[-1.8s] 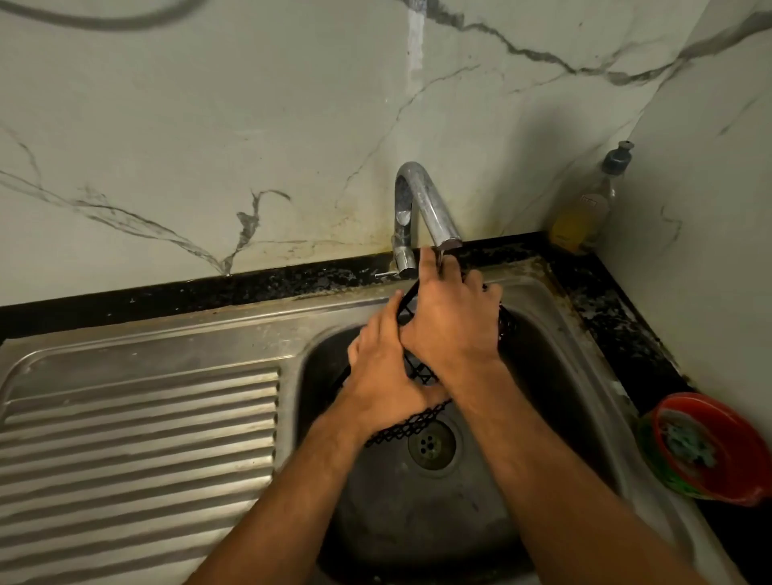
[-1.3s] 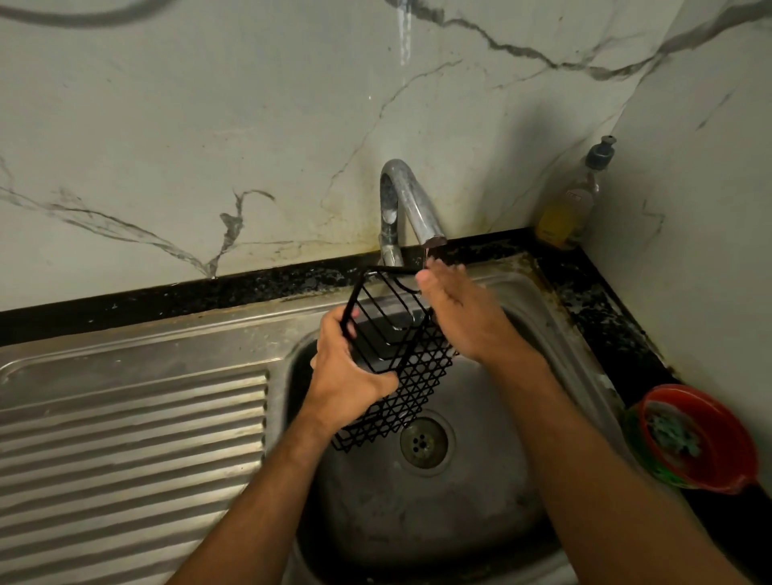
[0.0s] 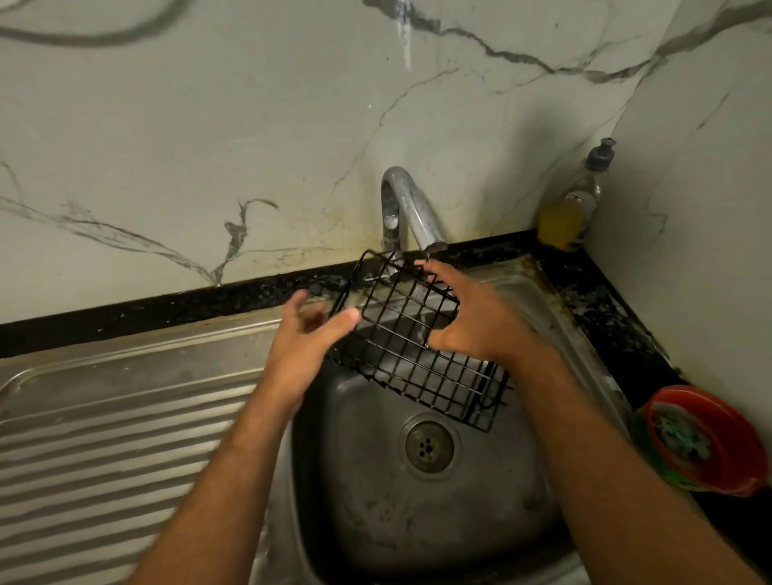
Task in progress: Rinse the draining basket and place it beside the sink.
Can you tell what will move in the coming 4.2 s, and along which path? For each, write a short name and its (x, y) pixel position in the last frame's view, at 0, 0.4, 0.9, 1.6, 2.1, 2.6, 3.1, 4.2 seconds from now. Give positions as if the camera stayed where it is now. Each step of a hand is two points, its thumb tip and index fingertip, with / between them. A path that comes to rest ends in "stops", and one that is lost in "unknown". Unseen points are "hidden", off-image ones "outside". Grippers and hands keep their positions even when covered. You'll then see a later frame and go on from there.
black wire basket: (420, 341) (428, 350) (419, 329) (422, 331) (399, 311) (413, 315) (403, 322) (400, 310)
left hand: (375, 323)/(330, 299) (403, 326)/(352, 328) (388, 311)/(340, 332) (391, 318)/(342, 331) (370, 306)/(324, 321) (375, 314)/(342, 329) (370, 323)/(327, 334) (365, 318)/(327, 323)
right hand: (430, 339)/(419, 258) (437, 349)/(400, 276) (418, 318)/(417, 282) (457, 295)/(456, 280) (448, 293)/(466, 255) (383, 327)/(395, 272) (422, 323)/(414, 303) (400, 333)/(398, 294)

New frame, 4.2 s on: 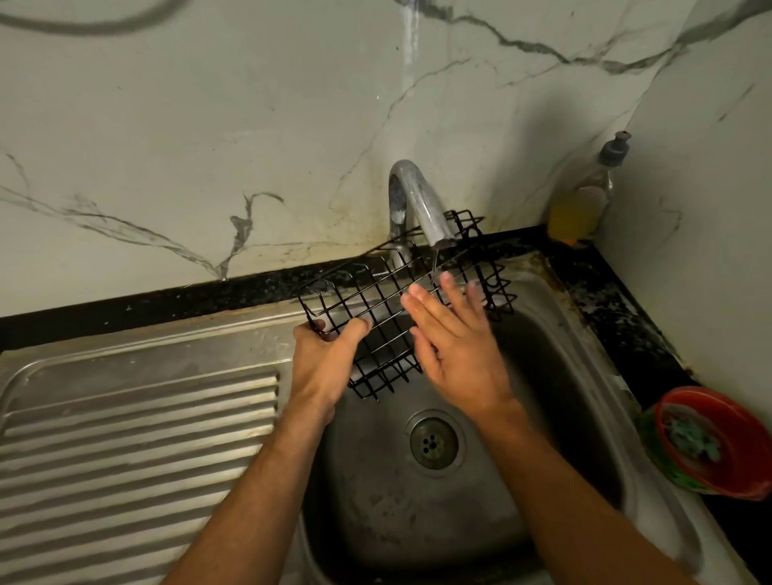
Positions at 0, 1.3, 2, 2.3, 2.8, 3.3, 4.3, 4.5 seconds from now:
black wire basket: (407, 306) (406, 313) (410, 334) (410, 327) (419, 339) (414, 348) (402, 342) (416, 342)
left hand: (371, 315)/(333, 319) (381, 319)/(343, 325) (360, 346)/(348, 328) (354, 297)/(357, 287) (402, 244)/(415, 277) (368, 256)/(392, 291) (330, 280)/(355, 295) (405, 282)/(388, 276)
right hand: (406, 330)/(405, 290) (450, 286)/(477, 247) (446, 276)/(484, 238) (433, 287)/(474, 221) (394, 332)/(432, 249) (389, 305)/(390, 260) (405, 291)/(443, 259) (420, 271)/(432, 255)

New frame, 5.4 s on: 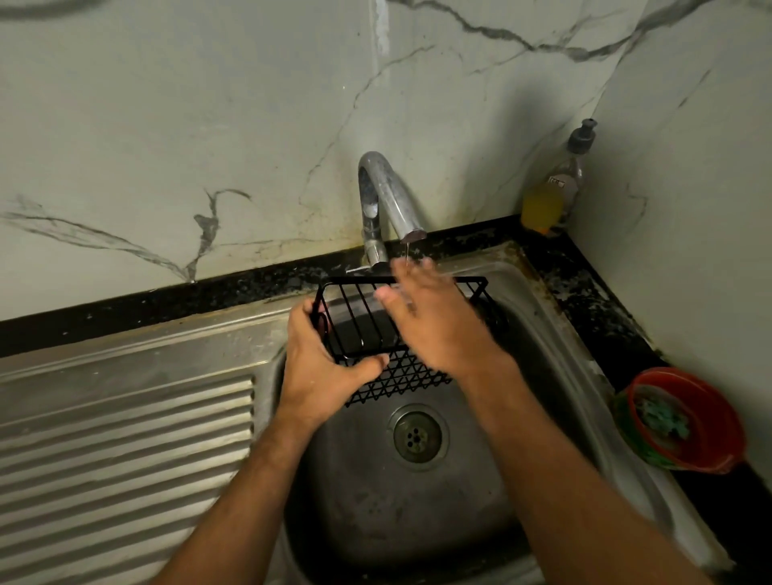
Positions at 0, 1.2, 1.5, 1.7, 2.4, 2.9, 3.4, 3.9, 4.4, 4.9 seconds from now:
black wire basket: (402, 338) (382, 329) (382, 322) (372, 322) (407, 333) (398, 364) (402, 371) (384, 362) (394, 360) (428, 364)
left hand: (385, 359)/(331, 307) (308, 303)/(322, 319) (314, 279)/(277, 269) (444, 343)/(408, 285) (439, 385)/(421, 276) (396, 332)/(405, 289) (376, 346)/(392, 321) (353, 345)/(368, 316) (366, 355)/(377, 312) (387, 368)/(396, 305)
right hand: (371, 296)/(381, 259) (432, 305)/(461, 235) (440, 324)/(459, 258) (430, 330)/(444, 276) (452, 319)/(450, 308) (439, 262)/(432, 264) (383, 288)/(377, 299) (350, 248)/(346, 279) (443, 241)/(419, 264) (432, 308)/(404, 301)

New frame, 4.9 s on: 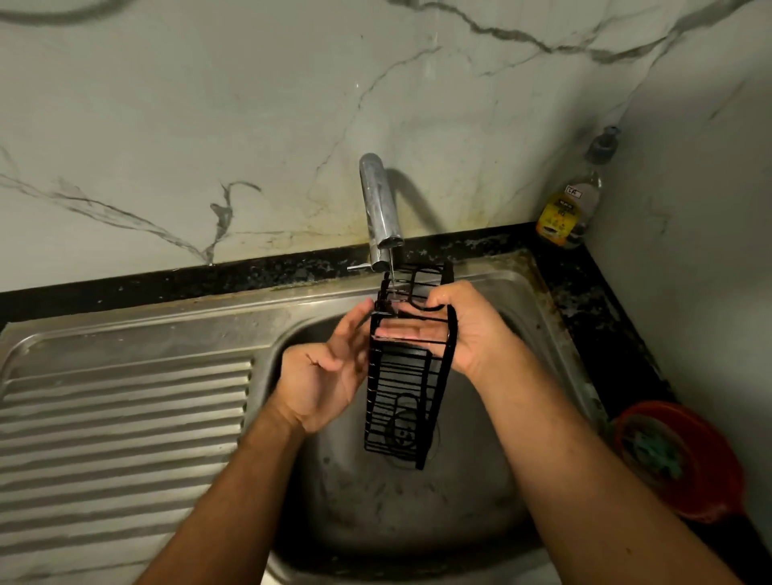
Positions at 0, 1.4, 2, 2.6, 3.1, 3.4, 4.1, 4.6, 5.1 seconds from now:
black wire basket: (408, 368) (406, 364) (386, 348) (405, 353) (421, 347) (405, 352) (394, 372) (389, 396) (394, 403)
left hand: (361, 368)/(385, 306) (355, 337)/(346, 336) (424, 334)/(400, 308) (352, 292)/(356, 269) (335, 336)/(350, 360) (323, 318)/(329, 359) (314, 345)/(321, 342) (306, 369)/(302, 363) (314, 399)/(326, 374)
right hand: (417, 313)/(393, 303) (484, 291)/(480, 269) (388, 373)/(415, 286) (407, 377)/(445, 322) (444, 368)/(442, 338) (440, 381)/(450, 343) (466, 364)/(440, 347) (462, 388)/(458, 365) (462, 361)/(473, 368)

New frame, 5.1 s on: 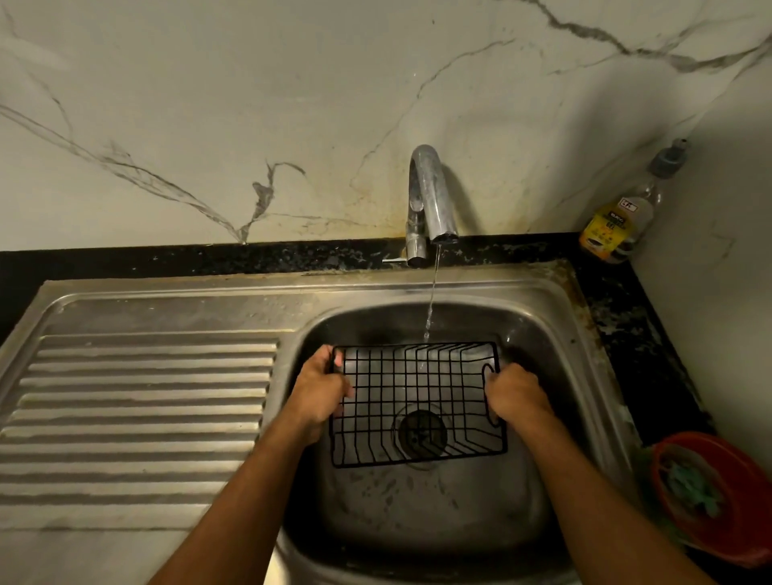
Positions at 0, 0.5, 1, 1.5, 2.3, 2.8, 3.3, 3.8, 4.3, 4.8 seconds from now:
black wire basket: (416, 402) (407, 387) (427, 375) (433, 373) (436, 358) (432, 356) (430, 338) (418, 355) (427, 358) (417, 352)
left hand: (337, 389)/(353, 365) (365, 356)/(372, 359) (421, 368)/(450, 328) (437, 368)/(441, 283) (407, 311)/(431, 267) (347, 355)/(353, 332) (333, 313)/(353, 349) (337, 353)/(343, 338) (347, 356)/(366, 321) (452, 333)/(463, 309)
right hand: (489, 367)/(498, 375) (415, 319)/(415, 317) (424, 308)/(422, 313) (466, 338)/(455, 335) (495, 335)/(468, 330) (505, 377)/(483, 353) (526, 314)/(501, 315) (495, 348)/(485, 330) (494, 353)/(473, 359) (461, 361)/(444, 374)

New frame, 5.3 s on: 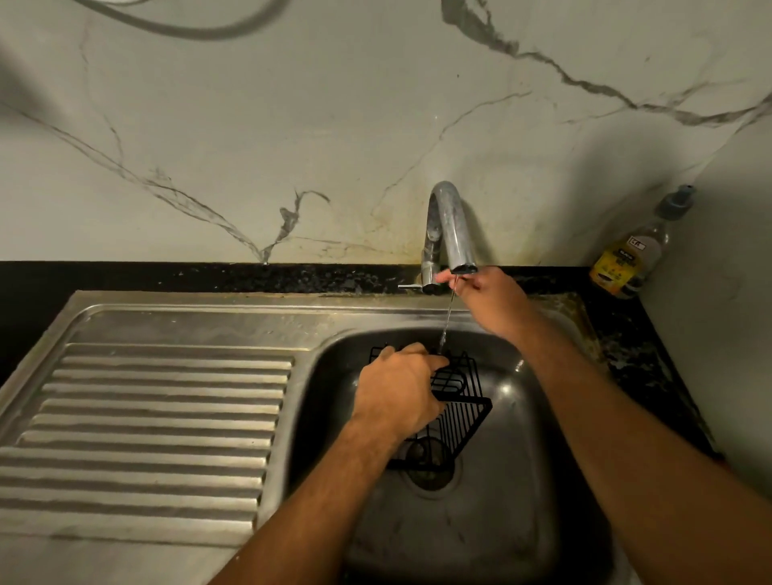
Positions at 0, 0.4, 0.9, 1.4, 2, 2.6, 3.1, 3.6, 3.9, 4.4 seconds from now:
black wire basket: (432, 408) (422, 406) (422, 415) (417, 455) (400, 512) (444, 485) (457, 489) (431, 479) (392, 461) (123, 458)
left hand: (440, 394)/(449, 348) (427, 397)/(436, 351) (435, 413)/(436, 363) (425, 465)/(435, 423) (355, 476)/(332, 417) (389, 529)/(397, 479) (390, 534)/(412, 474) (365, 527)/(394, 467) (325, 496)/(352, 443) (64, 483)/(84, 443)
right hand: (457, 278)/(442, 281) (421, 284)/(399, 292) (457, 358)/(451, 385) (454, 421)/(428, 453) (440, 505)/(406, 498) (482, 548)/(510, 426) (507, 541)/(524, 437) (472, 527)/(499, 416) (424, 503)/(456, 395) (153, 496)/(205, 392)

